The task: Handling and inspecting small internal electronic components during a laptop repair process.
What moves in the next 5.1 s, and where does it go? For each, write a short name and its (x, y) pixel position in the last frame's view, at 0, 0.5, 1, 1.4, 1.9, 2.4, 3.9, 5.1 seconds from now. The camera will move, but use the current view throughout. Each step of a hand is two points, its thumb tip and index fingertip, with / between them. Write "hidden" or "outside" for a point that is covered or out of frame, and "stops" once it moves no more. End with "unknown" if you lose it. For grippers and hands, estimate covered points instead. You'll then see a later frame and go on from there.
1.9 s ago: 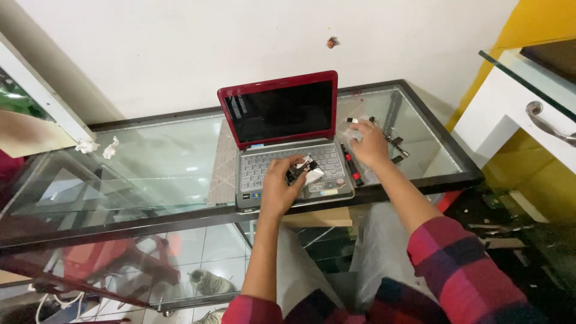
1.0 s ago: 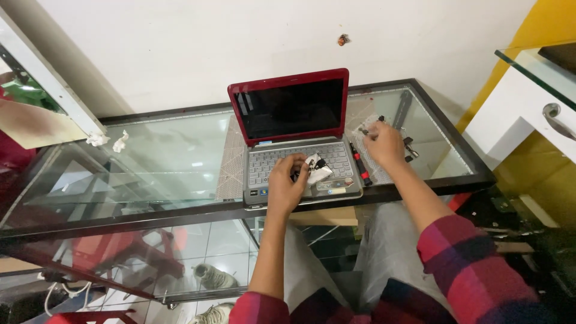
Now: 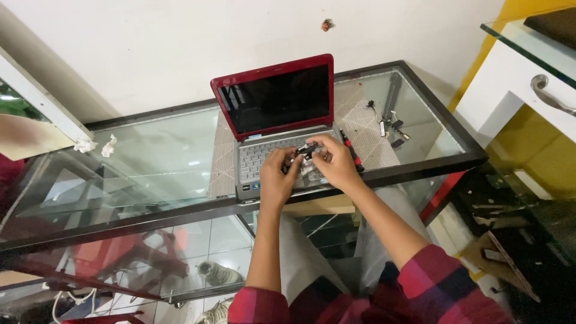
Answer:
left hand: (302, 158)/(297, 152) (297, 156)/(302, 149) (295, 157)/(296, 145) (293, 153)/(290, 145) (289, 150)/(289, 153) (285, 151)/(292, 155) (301, 157)/(299, 154) (298, 155)/(300, 158)
right hand: (312, 153)/(306, 139) (315, 152)/(311, 143) (313, 151)/(308, 145) (320, 143)/(313, 144) (317, 145)/(312, 146) (317, 145)/(311, 145) (318, 145)/(315, 138) (307, 160)/(308, 133)

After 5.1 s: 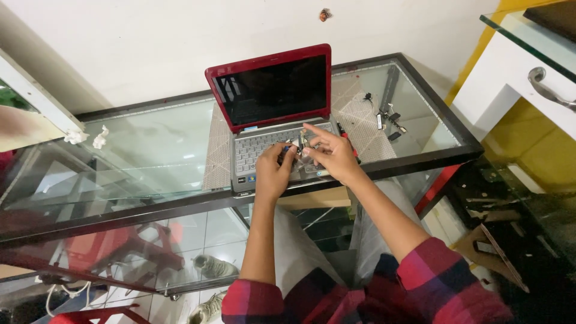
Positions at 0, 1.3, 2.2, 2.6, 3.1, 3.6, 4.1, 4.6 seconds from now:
right hand: (304, 152)/(305, 125) (304, 147)/(305, 142) (306, 146)/(307, 143) (307, 145)/(310, 143) (306, 148)/(304, 143) (305, 151)/(305, 144) (306, 151)/(306, 142) (310, 146)/(310, 132)

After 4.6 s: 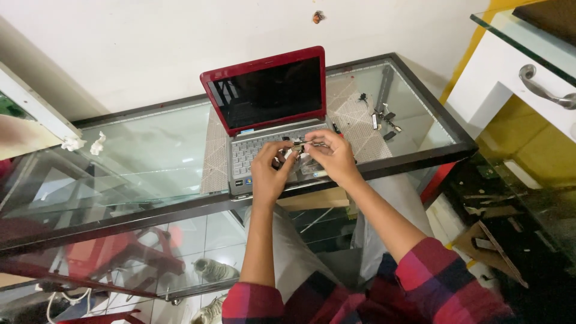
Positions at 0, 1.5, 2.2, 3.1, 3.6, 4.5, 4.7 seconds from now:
right hand: (306, 147)/(306, 133) (306, 151)/(304, 140) (311, 144)/(306, 138) (305, 153)/(305, 140) (316, 139)/(307, 136) (316, 142)/(307, 138) (315, 146)/(306, 139)

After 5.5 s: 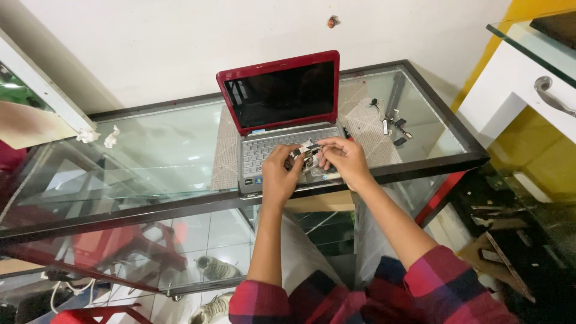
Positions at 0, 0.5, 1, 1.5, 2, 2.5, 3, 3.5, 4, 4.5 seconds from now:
small circuit board assembly with silver foil: (305, 157) (306, 157) (305, 157) (305, 157) (304, 157) (303, 158) (301, 163) (302, 154) (298, 149) (297, 139)
short black flex cable with connector: (315, 148) (314, 147) (314, 147) (314, 148) (314, 148) (313, 150) (310, 155) (316, 150) (309, 145) (308, 132)
left hand: (303, 156)/(302, 148) (302, 157)/(302, 148) (302, 156)/(301, 148) (302, 157)/(302, 149) (302, 156)/(301, 148) (303, 160)/(304, 152) (302, 167)/(303, 160) (303, 152)/(305, 145) (297, 147)/(299, 141) (298, 140)/(295, 136)
right hand: (324, 152)/(316, 142) (324, 153)/(316, 142) (324, 152)/(316, 142) (324, 152)/(317, 143) (324, 154)/(316, 143) (326, 155)/(318, 147) (323, 158)/(315, 153) (328, 161)/(323, 154) (321, 155)/(315, 148) (321, 139)/(315, 131)

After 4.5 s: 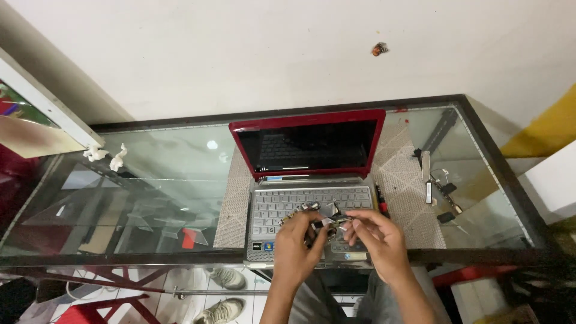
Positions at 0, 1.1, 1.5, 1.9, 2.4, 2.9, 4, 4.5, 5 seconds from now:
left hand: (325, 228)/(322, 221) (326, 225)/(325, 218) (327, 224)/(326, 210) (325, 222)/(323, 215) (327, 223)/(326, 221) (333, 226)/(326, 224) (334, 229)/(334, 218) (334, 226)/(330, 219) (334, 225)/(335, 214)

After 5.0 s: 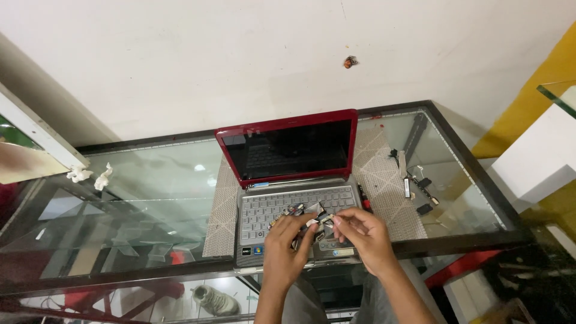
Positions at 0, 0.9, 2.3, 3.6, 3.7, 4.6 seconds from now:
left hand: (317, 226)/(317, 215) (320, 230)/(318, 222) (321, 234)/(318, 220) (306, 221)/(307, 214) (304, 221)/(305, 214) (293, 222)/(293, 215)
right hand: (336, 224)/(331, 222) (332, 225)/(333, 223) (331, 228)/(327, 215) (367, 204)/(356, 199) (364, 202)/(354, 197) (395, 192)/(403, 190)

